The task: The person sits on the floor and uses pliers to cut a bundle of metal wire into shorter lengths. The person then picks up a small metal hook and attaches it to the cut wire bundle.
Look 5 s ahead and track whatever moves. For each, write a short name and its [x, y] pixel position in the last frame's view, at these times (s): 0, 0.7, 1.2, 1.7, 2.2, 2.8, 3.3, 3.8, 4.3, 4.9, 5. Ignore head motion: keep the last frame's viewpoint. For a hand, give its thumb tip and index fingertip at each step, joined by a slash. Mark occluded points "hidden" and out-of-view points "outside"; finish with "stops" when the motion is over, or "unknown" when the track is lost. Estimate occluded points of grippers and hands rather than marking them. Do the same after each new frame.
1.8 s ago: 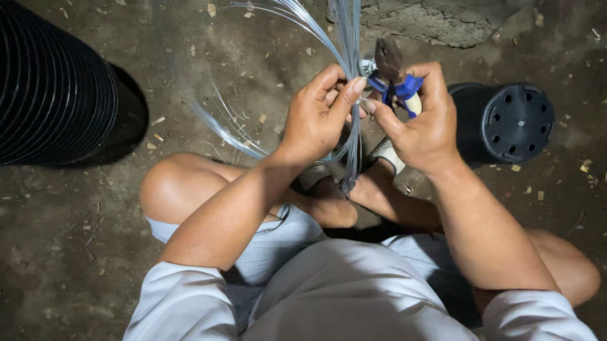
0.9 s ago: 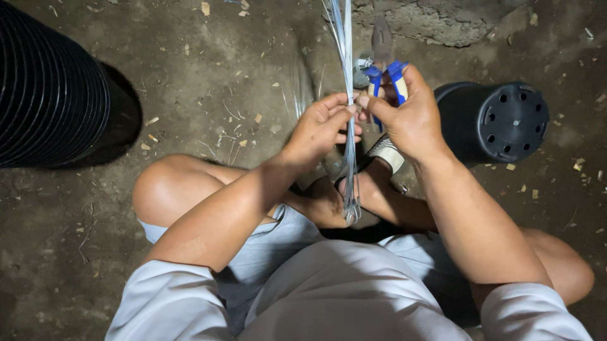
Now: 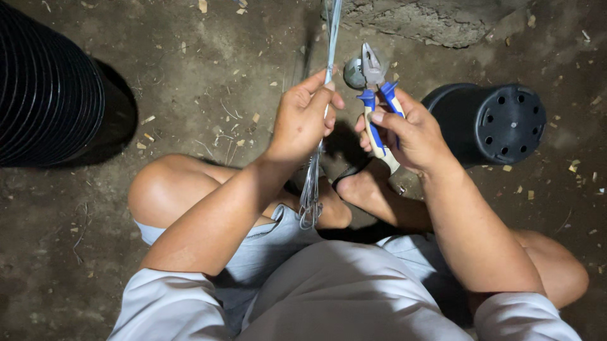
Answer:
pliers with blue and cream handles: [377, 97] [379, 70] [388, 85] [382, 68] [368, 69] [366, 65] [340, 50] [344, 67] [353, 49] [358, 58] [360, 59]
thick bundle of metal wires: [328, 81] [331, 89] [330, 86] [337, 86] [340, 88] [335, 86] [305, 64] [287, 47] [294, 52] [301, 56] [303, 56]
left hand: [331, 87]/[336, 67] [338, 89]/[349, 73] [334, 86]/[344, 65] [344, 89]/[357, 75] [346, 95]/[357, 90] [343, 92]/[350, 86] [311, 66]/[318, 57] [288, 57]/[290, 36] [295, 65]/[290, 41] [300, 69]/[296, 46] [302, 69]/[300, 48]
right hand: [377, 117]/[369, 98] [394, 95]/[394, 77] [380, 113]/[369, 107] [395, 95]/[392, 70] [386, 83]/[395, 73] [380, 75]/[385, 50] [350, 73]/[354, 46] [349, 89]/[344, 55] [395, 57]/[389, 17] [393, 61]/[396, 54] [387, 63]/[391, 55]

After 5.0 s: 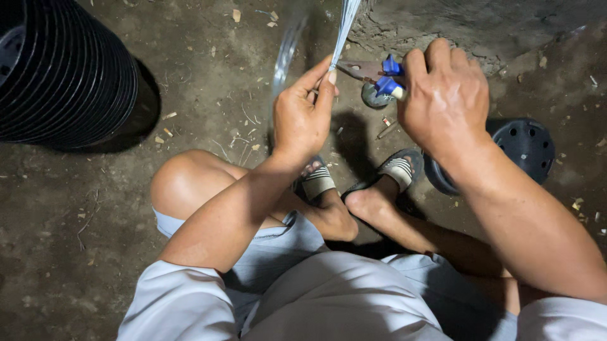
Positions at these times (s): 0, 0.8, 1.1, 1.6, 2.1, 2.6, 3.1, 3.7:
pliers with blue and cream handles: [388, 76] [360, 97] [368, 99] [391, 72] [384, 76] [346, 81] [359, 119] [414, 166]
thick bundle of metal wires: [333, 66] [347, 78] [335, 65] [339, 62] [330, 66] [360, 89] [344, 76] [293, 113]
left hand: [331, 79]/[330, 58] [340, 87]/[336, 52] [331, 78]/[329, 52] [336, 79]/[335, 56] [330, 75]/[332, 59] [351, 98]/[359, 103] [341, 86]/[350, 79] [297, 20]/[302, 31]
right hand: [413, 83]/[418, 75] [355, 112]/[351, 103] [362, 116]/[364, 115] [417, 81]/[415, 58] [413, 79]/[417, 72] [348, 98]/[351, 90] [359, 133]/[366, 125] [407, 179]/[411, 188]

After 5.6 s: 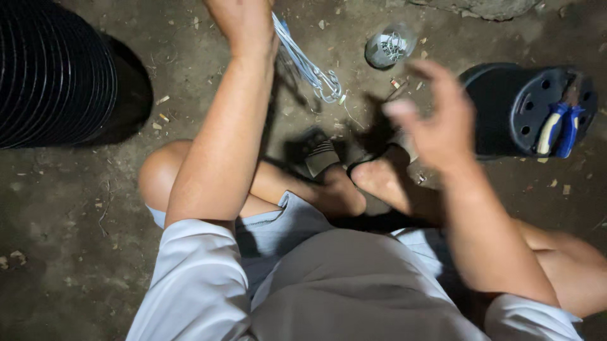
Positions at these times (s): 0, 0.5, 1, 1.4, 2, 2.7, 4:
thick bundle of metal wires: hidden [299, 22] [389, 24] [364, 37] [346, 38] [350, 45] [362, 67]
right hand: [391, 112]/[418, 70] [313, 57]/[312, 68] [395, 70]/[390, 83] [373, 80]/[366, 87] [380, 108]/[371, 77] [377, 104]/[379, 99] [372, 109]/[374, 106]

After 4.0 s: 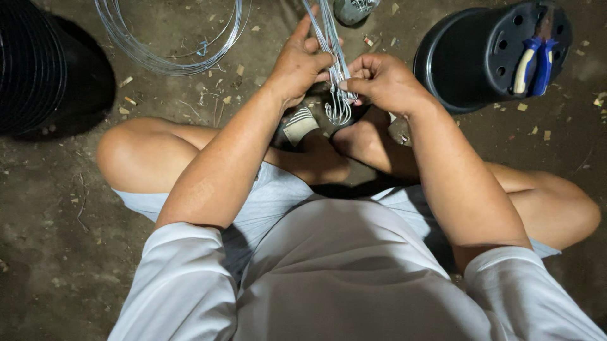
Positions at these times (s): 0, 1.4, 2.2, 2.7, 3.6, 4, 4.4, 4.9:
thick bundle of metal wires: [328, 38] [329, 32] [323, 30] [323, 33] [301, 27] [314, 19] [287, 12] [245, 13]
bunch of hooked wire hangers: hidden hidden hidden hidden hidden [330, 14] [340, 13] [411, 21]
left hand: [334, 59]/[314, 6] [329, 48]/[327, 29] [318, 43]/[321, 34] [311, 39]/[321, 27] [329, 46]/[332, 38] [341, 64]/[340, 58] [310, 29]/[317, 23] outside
right hand: [344, 84]/[346, 80] [355, 62]/[351, 67] [353, 71]/[351, 75] [350, 74]/[349, 76] [331, 84]/[340, 83] [322, 3]/outside [334, 2]/[326, 5] [406, 18]/[392, 32]

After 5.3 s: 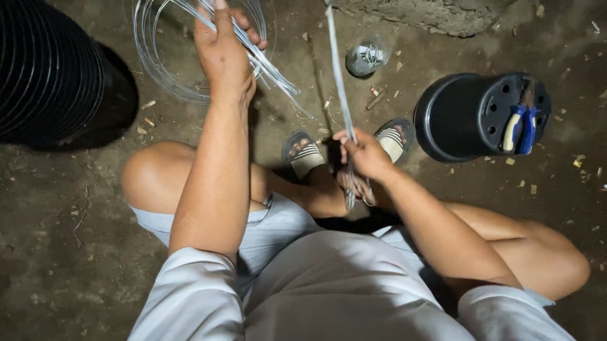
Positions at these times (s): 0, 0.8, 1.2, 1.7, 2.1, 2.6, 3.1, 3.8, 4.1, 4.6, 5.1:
thick bundle of metal wires: [242, 40] [258, 38] [295, 67] [333, 117] [366, 126] [369, 131] [363, 121] stops
bunch of hooked wire hangers: [342, 99] [316, 22] stops
few thin wire strands: hidden hidden hidden hidden [363, 164] [359, 165] [365, 153] [342, 121] [354, 134] [413, 126] [490, 116]
left hand: outside/[228, 2] [261, 15]/[263, 8] [324, 74]/[317, 70] [357, 124]/[353, 119] [362, 149]/[356, 142] [363, 169]/[365, 166] [373, 171]/[381, 165] [360, 162]/[361, 155] [361, 182]/[356, 177] [434, 239]/[449, 239] [390, 53]/[389, 49]
right hand: [340, 138]/[334, 136] outside [342, 131]/[329, 126] [383, 179]/[378, 179] [410, 189]/[401, 178] [412, 187]/[411, 173] [381, 185]/[387, 174] [420, 151]/[425, 139] [378, 159]/[377, 158] [380, 177]/[372, 173] [489, 128]/[485, 126]

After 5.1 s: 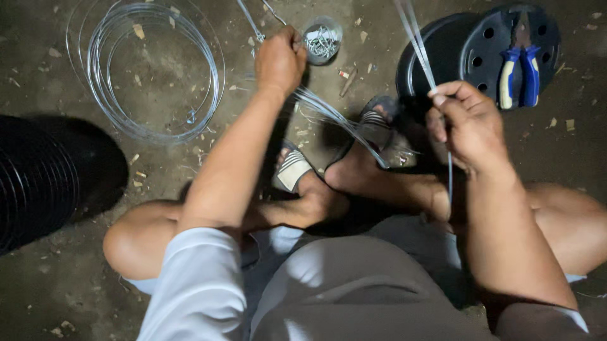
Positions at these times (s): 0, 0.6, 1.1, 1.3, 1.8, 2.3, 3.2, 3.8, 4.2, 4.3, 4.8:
few thin wire strands: [431, 83] [397, 75] [395, 82] [401, 82] [401, 88] [398, 91] [399, 88] [395, 93] stops
clear cup of small metal hooks: [322, 42] [325, 46] [327, 51] [324, 48] [319, 44] [328, 50] [325, 56] stops
left hand: [298, 45]/[297, 40] [328, 36]/[326, 39] [326, 38]/[322, 44] [316, 34]/[316, 37] [314, 36]/[314, 32] [325, 31]/[328, 19] [307, 27]/[312, 13] [309, 37]/[304, 24] [308, 36]/[307, 24] [308, 38]/[307, 25] [328, 34]/[314, 32]
right hand: [434, 98]/[429, 97] [412, 96]/[406, 95] [407, 99]/[401, 96] [409, 97]/[404, 95] [406, 97]/[402, 97] [404, 98]/[400, 98] [404, 97]/[399, 96] [399, 101]/[396, 101] [398, 102]/[395, 101] stops

